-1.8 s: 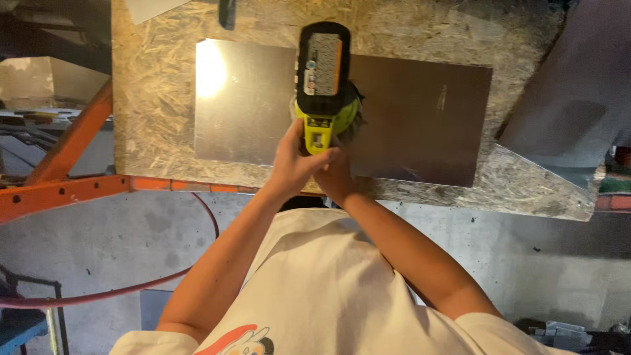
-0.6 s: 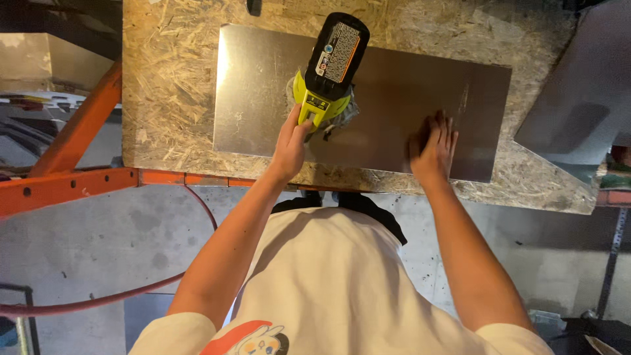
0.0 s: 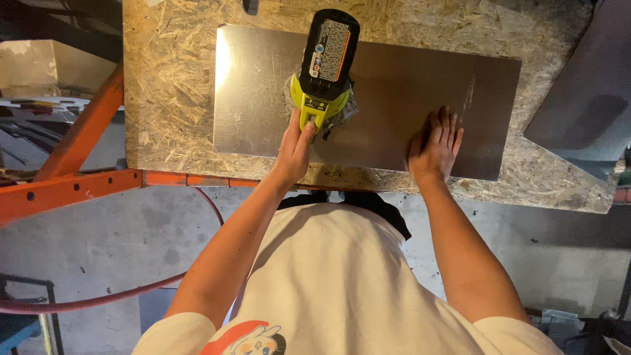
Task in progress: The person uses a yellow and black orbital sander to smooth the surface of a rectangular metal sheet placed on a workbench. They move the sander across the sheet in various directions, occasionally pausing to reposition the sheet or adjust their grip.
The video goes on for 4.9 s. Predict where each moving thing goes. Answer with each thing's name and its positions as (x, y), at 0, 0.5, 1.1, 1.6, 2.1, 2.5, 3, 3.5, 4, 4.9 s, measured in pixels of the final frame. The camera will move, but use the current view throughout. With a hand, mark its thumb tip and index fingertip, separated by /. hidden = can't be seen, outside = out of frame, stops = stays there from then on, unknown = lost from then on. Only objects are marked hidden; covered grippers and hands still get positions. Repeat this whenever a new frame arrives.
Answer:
yellow and black orbital sander: (324, 74) (325, 79) (268, 60) (226, 45) (238, 39) (242, 46) (227, 68) (219, 90) (237, 110) (237, 116)
left hand: (313, 122)/(318, 116) (337, 132)/(326, 118) (287, 117)/(280, 112) (253, 102)/(247, 96) (260, 89)/(254, 84) (262, 100)/(256, 94) (254, 124)/(247, 118) (249, 145)/(243, 138) (261, 165)/(253, 157) (264, 170)/(257, 165)

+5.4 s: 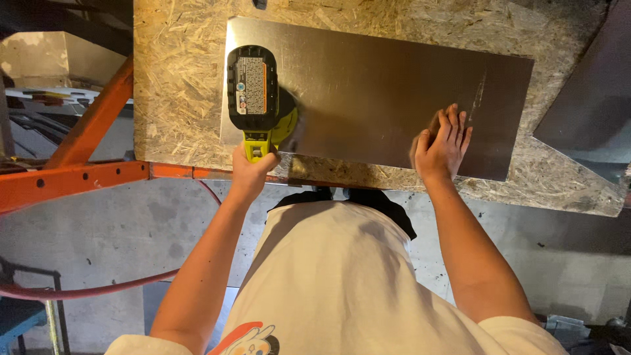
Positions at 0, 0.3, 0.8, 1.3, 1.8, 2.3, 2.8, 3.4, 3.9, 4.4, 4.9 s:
yellow and black orbital sander: (258, 104) (260, 94) (271, 76) (285, 49) (294, 38) (300, 37) (308, 46) (313, 72) (313, 93) (313, 107) (318, 116)
left hand: (280, 161)/(273, 152) (281, 151)/(273, 141) (288, 135)/(282, 128) (297, 108)/(290, 102) (307, 96)/(300, 89) (312, 98)/(306, 88) (318, 104)/(311, 95) (321, 130)/(314, 121) (319, 152)/(317, 143) (318, 166)/(315, 157) (322, 173)/(320, 163)

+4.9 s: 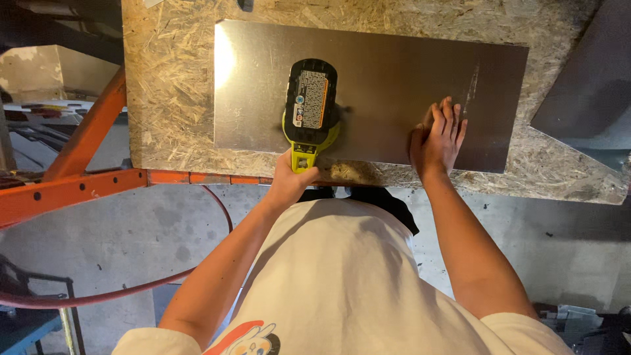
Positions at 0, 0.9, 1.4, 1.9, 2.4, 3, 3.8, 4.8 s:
yellow and black orbital sander: (311, 115) (327, 83) (330, 56) (334, 45) (346, 43) (366, 46) (370, 68) (365, 106)
left hand: (317, 173)/(315, 163) (333, 140)/(329, 132) (339, 115)/(332, 104) (344, 104)/(337, 95) (355, 101)/(347, 91) (377, 100)/(369, 90) (374, 124)/(368, 114) (361, 163)/(359, 156)
right hand: (419, 129)/(433, 107) (419, 128)/(433, 108) (419, 128)/(433, 108) (419, 129)/(434, 107) (419, 129)/(433, 107) (420, 129)/(433, 108) (419, 131)/(435, 108) (439, 127)/(462, 107)

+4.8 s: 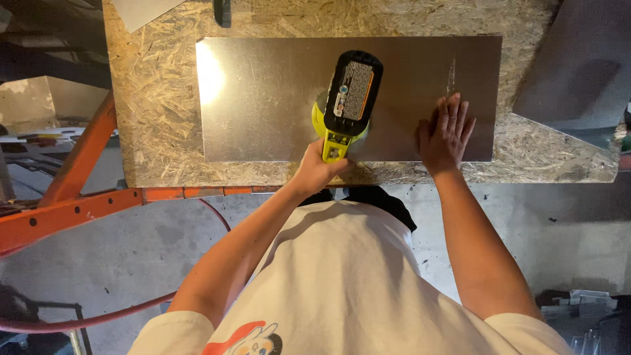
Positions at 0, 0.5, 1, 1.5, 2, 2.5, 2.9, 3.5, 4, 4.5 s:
yellow and black orbital sander: (346, 106) (343, 124) (358, 123) (378, 110) (381, 78) (387, 49) (398, 43) (417, 45) (419, 66) (411, 83)
left hand: (348, 163)/(346, 156) (344, 178)/(344, 169) (358, 179)/(356, 169) (373, 167)/(372, 161) (381, 136)/(376, 130) (392, 105)/(383, 98) (402, 98)/(394, 91) (420, 104)/(410, 96) (418, 125)/(408, 116) (407, 144)/(400, 134)
right hand: (422, 121)/(442, 99) (422, 122)/(442, 99) (424, 120)/(442, 98) (421, 121)/(441, 97) (419, 123)/(440, 98) (420, 122)/(439, 99) (419, 124)/(439, 102) (439, 135)/(449, 107) (464, 120)/(468, 110) (465, 131)/(467, 123)

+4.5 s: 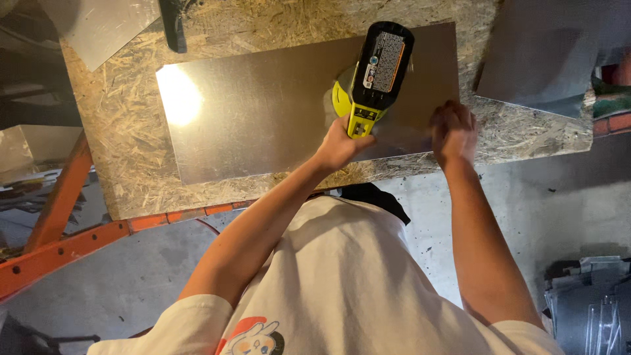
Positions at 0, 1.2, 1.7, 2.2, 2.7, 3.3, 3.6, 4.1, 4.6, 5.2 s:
yellow and black orbital sander: (373, 81) (375, 118) (384, 116) (408, 118) (402, 83) (411, 42) (422, 27) (448, 19) (464, 19) (462, 34)
left hand: (378, 141)/(371, 132) (374, 177)/(369, 167) (383, 176)/(376, 166) (402, 176)/(396, 167) (408, 141)/(400, 135) (420, 105)/(410, 94) (425, 92)/(416, 81) (453, 78)/(442, 69) (459, 78)/(451, 71) (458, 98)/(452, 88)
right hand: (437, 119)/(438, 110) (436, 121)/(440, 109) (439, 120)/(439, 111) (447, 126)/(440, 114) (445, 129)/(436, 111) (442, 133)/(440, 111) (442, 131)/(441, 109) (439, 136)/(438, 110) (443, 136)/(462, 125) (460, 151)/(461, 138)

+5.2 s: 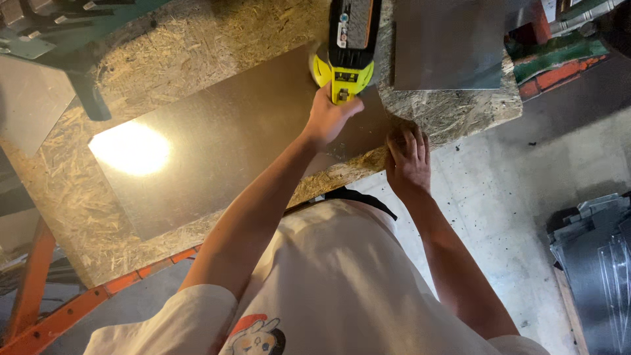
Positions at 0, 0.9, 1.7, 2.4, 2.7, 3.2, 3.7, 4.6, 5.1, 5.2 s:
yellow and black orbital sander: (347, 47) (368, 92) (371, 114) (337, 98) (326, 71) (319, 48) (303, 45) (310, 86) (308, 110) (306, 115)
left hand: (364, 107)/(356, 98) (375, 154)/(367, 144) (380, 173)/(373, 160) (351, 159)/(345, 147) (345, 131)/(335, 125) (338, 105)/(328, 98) (327, 100)/(316, 89) (327, 142)/(320, 135) (324, 167)/(319, 159) (322, 172)/(317, 163)
right hand: (390, 150)/(387, 138) (395, 147)/(409, 139) (399, 145)/(412, 141) (381, 139)/(387, 131) (372, 141)/(366, 126) (363, 145)/(364, 126) (360, 147)/(364, 126) (357, 139)/(360, 116) stops

